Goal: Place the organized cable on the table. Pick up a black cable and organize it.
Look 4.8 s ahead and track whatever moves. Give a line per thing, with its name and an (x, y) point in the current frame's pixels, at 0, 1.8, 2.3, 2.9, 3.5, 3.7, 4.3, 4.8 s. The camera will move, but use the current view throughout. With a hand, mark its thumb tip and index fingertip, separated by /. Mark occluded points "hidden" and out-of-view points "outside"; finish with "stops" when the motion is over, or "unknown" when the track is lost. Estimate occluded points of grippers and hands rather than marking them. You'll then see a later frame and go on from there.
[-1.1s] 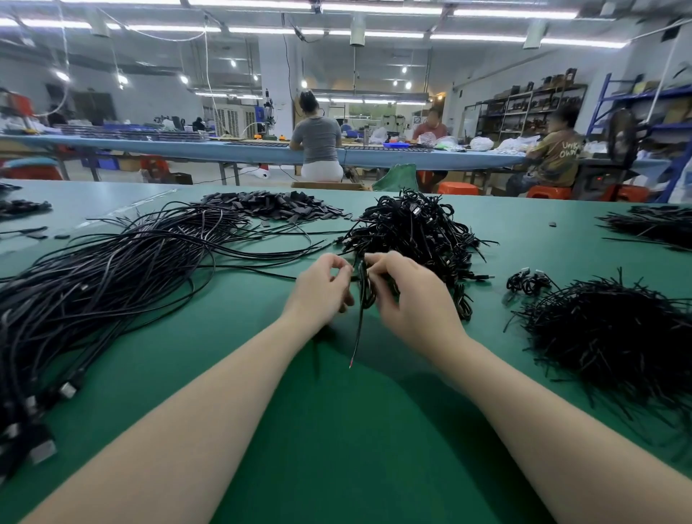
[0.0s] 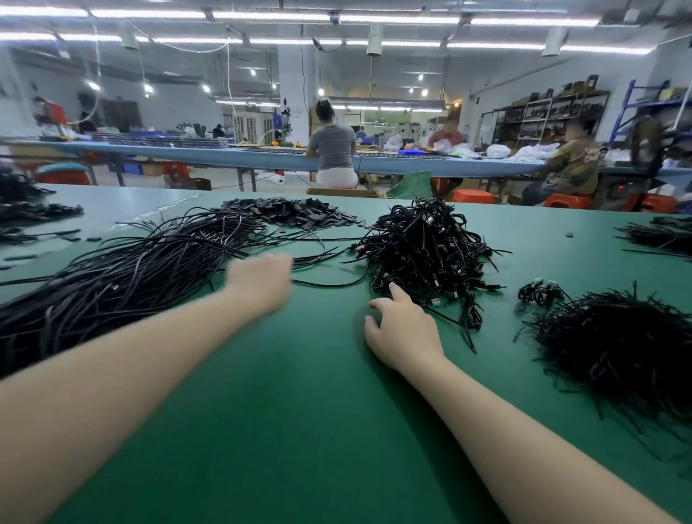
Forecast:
black USB cable: hidden hidden (381, 316) (356, 266) (348, 279) (352, 236) (353, 256) (353, 273)
right hand: (368, 314)/(369, 305) (373, 313)/(370, 312) (415, 236)/(410, 252) (371, 272)/(363, 292) (396, 244)/(397, 283) (372, 256)/(353, 273) (391, 232)/(373, 254) (402, 232)/(413, 262)

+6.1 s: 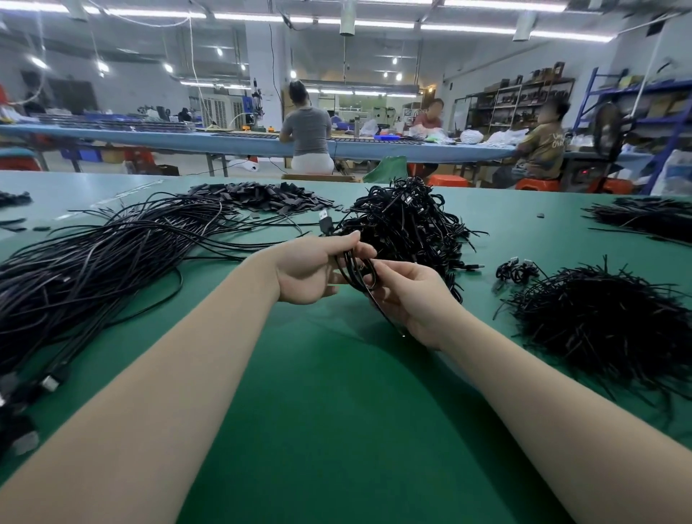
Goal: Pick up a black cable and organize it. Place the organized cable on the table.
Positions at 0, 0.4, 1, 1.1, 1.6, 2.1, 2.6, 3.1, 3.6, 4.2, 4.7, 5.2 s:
black USB cable: (358, 270) (365, 263) (378, 262) (397, 255) (383, 273) (346, 251) (354, 258) (351, 257) (359, 241) (369, 270) (370, 273) (396, 280)
black twist tie: hidden hidden hidden hidden hidden hidden hidden (553, 269) (417, 254) (377, 270) (380, 265) (398, 270)
left hand: (360, 236)/(370, 258) (373, 235)/(382, 252) (392, 235)/(406, 252) (403, 240)/(411, 254) (377, 280)/(365, 273) (345, 255)/(337, 278) (354, 262)/(342, 287) (352, 261)/(342, 287) (367, 246)/(357, 269) (381, 269)/(355, 278) (375, 274)/(354, 283) (398, 288)/(379, 285)
right hand: (372, 262)/(362, 264) (346, 269)/(357, 284) (381, 269)/(381, 281) (398, 265)/(398, 286) (384, 274)/(398, 280) (511, 259)/(531, 249) (549, 281)/(558, 274) (552, 269)/(560, 266) (416, 244)/(420, 244) (379, 261)/(383, 264) (379, 261)/(390, 256) (391, 265)/(397, 268)

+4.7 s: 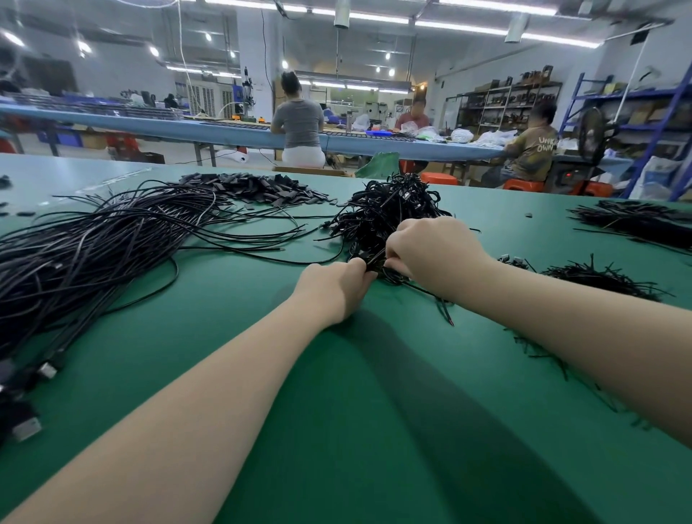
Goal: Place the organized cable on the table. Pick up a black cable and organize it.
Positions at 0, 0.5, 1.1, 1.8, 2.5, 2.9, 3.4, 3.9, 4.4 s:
black USB cable: (368, 265) (393, 273) (345, 227) (352, 238) (355, 233) (350, 235) (354, 239) (354, 258) (361, 253)
black twist tie: (378, 257) (397, 262) (350, 192) (355, 244) (361, 245) (356, 232) (357, 256) (361, 259) (359, 262)
left hand: (373, 266)/(352, 275) (395, 280)/(376, 277) (344, 230)/(348, 238) (354, 241)/(357, 254) (357, 239)/(367, 249) (354, 238)/(360, 249) (355, 242)/(366, 253) (360, 247)/(364, 252) (358, 250)/(363, 250)
right hand: (378, 252)/(388, 249) (390, 257)/(396, 260) (348, 239)/(347, 248) (355, 246)/(351, 257) (364, 249)/(367, 260) (361, 247)/(359, 262) (359, 257)/(356, 265) (363, 248)/(364, 261) (360, 258)/(358, 269)

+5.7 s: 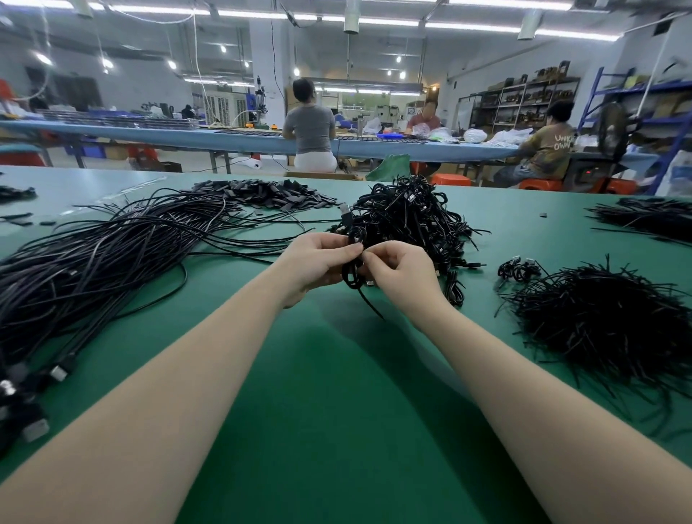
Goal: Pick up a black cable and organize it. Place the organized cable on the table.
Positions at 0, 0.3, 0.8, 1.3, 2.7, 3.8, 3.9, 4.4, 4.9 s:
black USB cable: (355, 259) (356, 264) (360, 266) (356, 267) (369, 263) (391, 181) (395, 176) hidden hidden
black twist tie: (365, 292) (366, 293) (365, 289) (362, 265) (376, 262) hidden hidden hidden hidden
left hand: (364, 247)/(364, 248) (362, 247)/(345, 243) (354, 272)/(368, 250) (360, 248)/(350, 244) (367, 270)/(373, 252) (347, 278)/(359, 279) (347, 279)/(359, 279) (304, 284)/(319, 283) (91, 280)/(45, 274)
right hand: (367, 253)/(360, 258) (369, 253)/(365, 260) (375, 255)/(376, 264) (371, 256)/(371, 263) (385, 255)/(382, 257) (395, 175)/(398, 168) (399, 185)/(404, 168) (351, 294)/(347, 285) (352, 291)/(349, 285)

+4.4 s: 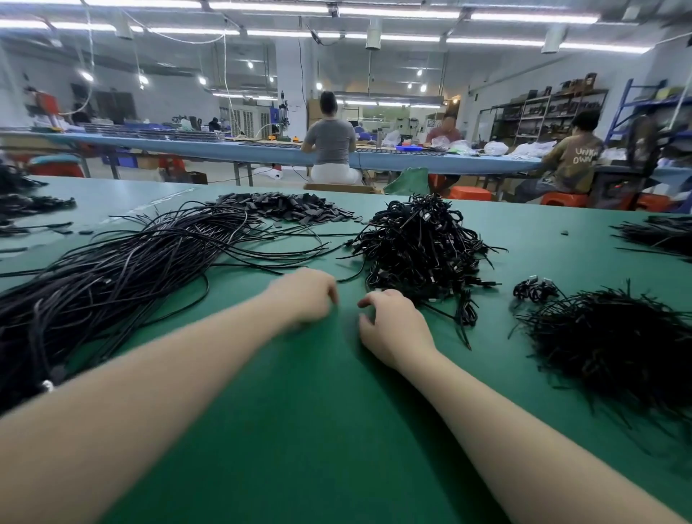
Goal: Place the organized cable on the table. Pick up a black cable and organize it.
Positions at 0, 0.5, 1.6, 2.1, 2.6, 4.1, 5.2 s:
black USB cable: hidden hidden (119, 291) (203, 239) (329, 160) (336, 240) (363, 227)
left hand: (318, 298)/(333, 297) (124, 289)/(84, 282) (137, 300)/(122, 296) unknown
right hand: (364, 310)/(361, 301) (365, 307)/(362, 301) (368, 308)/(358, 309) (368, 307)/(358, 308) (363, 274)/(375, 250) (348, 283)/(340, 308) (392, 193)/(378, 219)

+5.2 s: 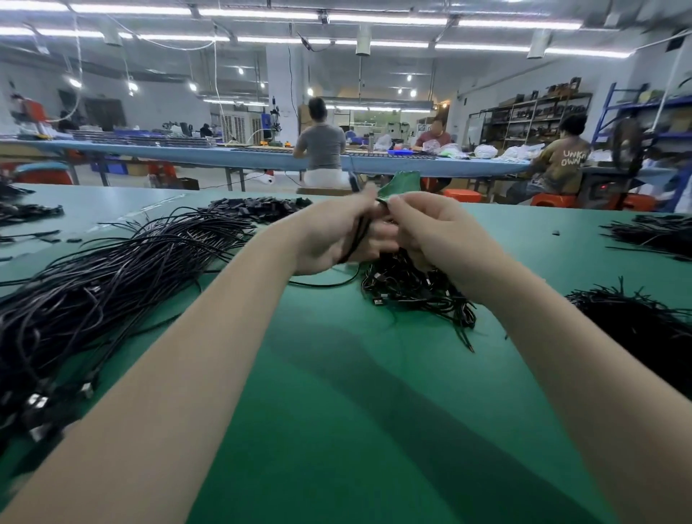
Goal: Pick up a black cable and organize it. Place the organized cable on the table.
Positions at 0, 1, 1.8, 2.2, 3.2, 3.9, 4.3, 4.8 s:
black USB cable: (359, 230) (353, 234) (365, 258) (377, 260) (343, 265) (340, 259) (338, 259) (338, 251)
left hand: (376, 185)/(405, 221) (358, 171)/(365, 183) (376, 225)/(389, 240) (385, 237)/(401, 253) (341, 267)/(338, 287) (336, 265)/(333, 290) (333, 265)/(332, 289) (336, 257)/(338, 275)
right hand: (388, 196)/(374, 221) (372, 237)/(356, 255) (355, 265)/(354, 279) (374, 269)/(377, 286) (523, 258)/(529, 253) (560, 305)/(560, 300) (564, 309)/(566, 303) (449, 235)/(445, 237)

